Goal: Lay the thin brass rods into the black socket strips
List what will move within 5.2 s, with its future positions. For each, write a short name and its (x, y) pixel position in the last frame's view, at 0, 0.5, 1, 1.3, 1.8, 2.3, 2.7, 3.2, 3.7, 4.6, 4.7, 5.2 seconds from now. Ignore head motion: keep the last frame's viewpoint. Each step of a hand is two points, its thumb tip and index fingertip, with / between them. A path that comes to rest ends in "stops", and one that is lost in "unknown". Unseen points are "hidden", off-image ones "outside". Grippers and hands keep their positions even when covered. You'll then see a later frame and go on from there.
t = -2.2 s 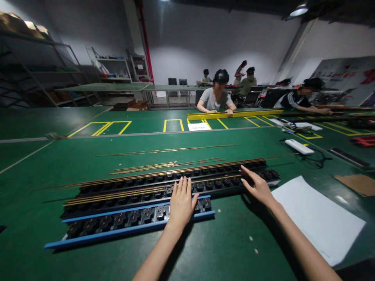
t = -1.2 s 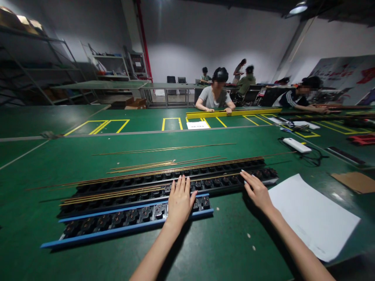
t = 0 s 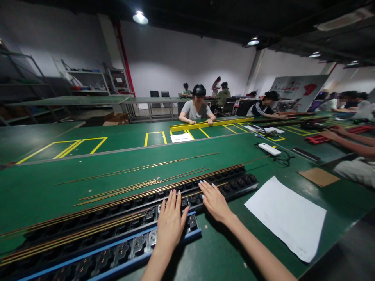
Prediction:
right hand: (205, 196)/(198, 184) (205, 196)/(199, 184) (201, 197)/(194, 185) (199, 198)/(191, 187) (199, 198)/(191, 188) (198, 198)/(191, 188) (197, 193)/(190, 183) (182, 172)/(177, 171) (180, 173)/(178, 173) (179, 176)/(173, 173) (179, 176)/(174, 174) (180, 172)/(175, 171)

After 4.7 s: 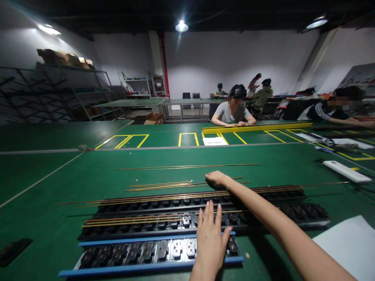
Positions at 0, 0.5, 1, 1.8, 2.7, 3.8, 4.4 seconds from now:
thin brass rod: (215, 181) (213, 176) (220, 180) (244, 193) (250, 213) (246, 211) (244, 211)
left hand: (229, 227)/(220, 205) (229, 227)/(221, 205) (229, 228)/(222, 207) (222, 226)/(215, 204) (220, 225)/(228, 209) (221, 232)/(219, 211) (199, 235)/(199, 215)
right hand: (214, 184)/(207, 179) (216, 180)/(210, 177) (228, 181)/(218, 181) (257, 202)/(243, 198) (254, 223)/(239, 218) (278, 225)/(265, 217) (274, 222)/(262, 215)

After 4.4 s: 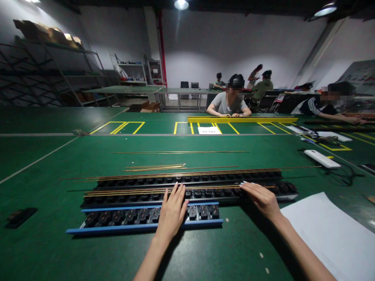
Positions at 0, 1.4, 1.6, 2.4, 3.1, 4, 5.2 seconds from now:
left hand: (186, 202)/(187, 187) (187, 201)/(188, 187) (186, 201)/(187, 188) (188, 199)/(187, 187) (199, 202)/(199, 188) (206, 203)/(204, 187) (210, 202)/(206, 187)

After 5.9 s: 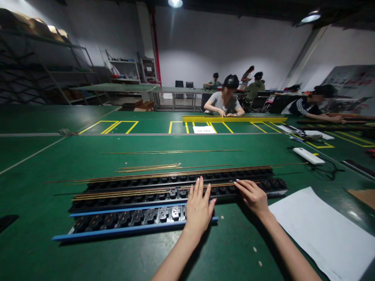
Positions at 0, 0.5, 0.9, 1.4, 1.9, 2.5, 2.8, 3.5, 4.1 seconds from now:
right hand: (243, 190)/(234, 183) (243, 191)/(234, 183) (228, 195)/(223, 185) (226, 196)/(222, 185) (229, 196)/(229, 182) (238, 195)/(238, 181) (239, 194)/(238, 181) (226, 191)/(223, 177) (221, 191)/(215, 177)

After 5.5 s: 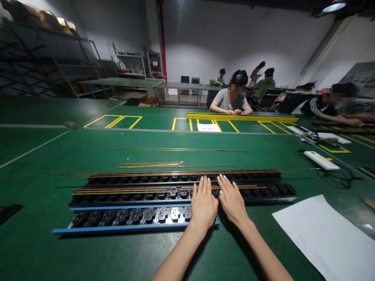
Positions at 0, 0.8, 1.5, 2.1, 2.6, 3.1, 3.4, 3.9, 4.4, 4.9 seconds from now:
left hand: (214, 195)/(211, 179) (214, 196)/(211, 181) (216, 197)/(212, 181) (210, 210)/(209, 191) (206, 209)/(207, 191) (205, 208)/(207, 190) (201, 207)/(206, 190) (202, 206)/(206, 191) (205, 206)/(206, 190) (206, 208)/(207, 193)
right hand: (222, 193)/(217, 178) (222, 193)/(217, 179) (224, 193)/(218, 179) (212, 182)/(203, 173) (205, 164)/(200, 161) (201, 168)/(202, 164) stops

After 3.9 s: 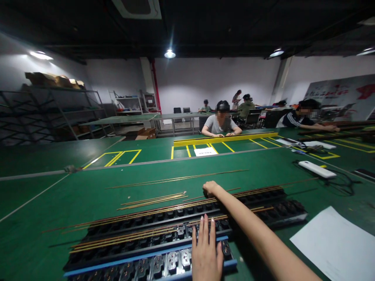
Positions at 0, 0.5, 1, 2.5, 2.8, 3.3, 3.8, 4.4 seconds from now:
thin brass rod: (209, 194) (209, 194) (211, 195) (204, 187) (205, 183) (237, 205) (243, 233) (240, 246)
left hand: (215, 242)/(215, 222) (217, 242)/(216, 221) (219, 244)/(217, 225) (216, 246)/(216, 228) (211, 248)/(216, 228) (210, 251)/(216, 234) (216, 234)/(224, 216) (220, 240)/(229, 229)

